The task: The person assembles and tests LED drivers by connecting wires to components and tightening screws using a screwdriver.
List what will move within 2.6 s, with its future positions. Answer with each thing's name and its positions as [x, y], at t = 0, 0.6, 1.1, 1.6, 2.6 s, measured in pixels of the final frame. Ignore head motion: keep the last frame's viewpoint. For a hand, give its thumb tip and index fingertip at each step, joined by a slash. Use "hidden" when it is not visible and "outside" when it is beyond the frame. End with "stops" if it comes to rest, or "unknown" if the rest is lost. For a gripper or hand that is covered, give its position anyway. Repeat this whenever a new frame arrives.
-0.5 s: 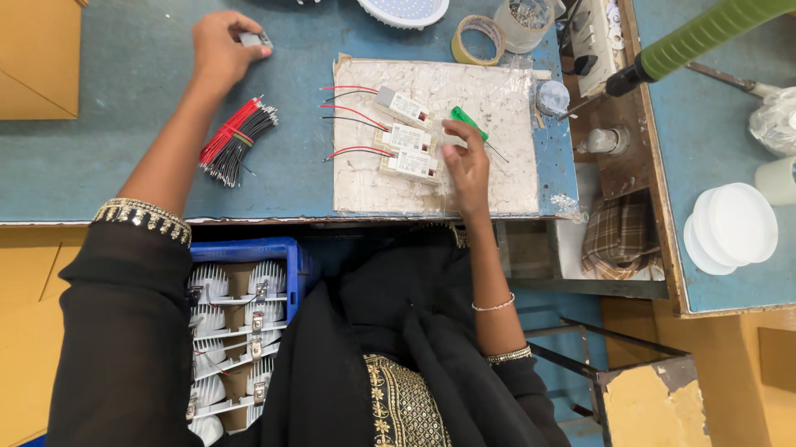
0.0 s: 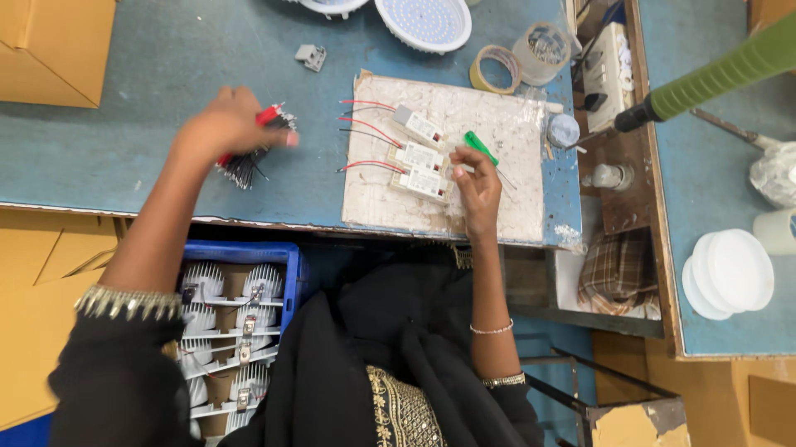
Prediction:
bundle of red and black wires: [255, 147] [242, 58] [253, 58] stops
green-handled screwdriver: [485, 153] [485, 153] [486, 158] [530, 129] [487, 169]
left hand: [288, 141]/[247, 120] [257, 62]/[217, 61] [273, 153]/[252, 130] [267, 157]/[254, 141] [268, 161]/[260, 149]
right hand: [457, 170]/[459, 152] [456, 168]/[454, 156] [492, 176]/[502, 165] [513, 143]/[523, 141] [470, 162]/[473, 157]

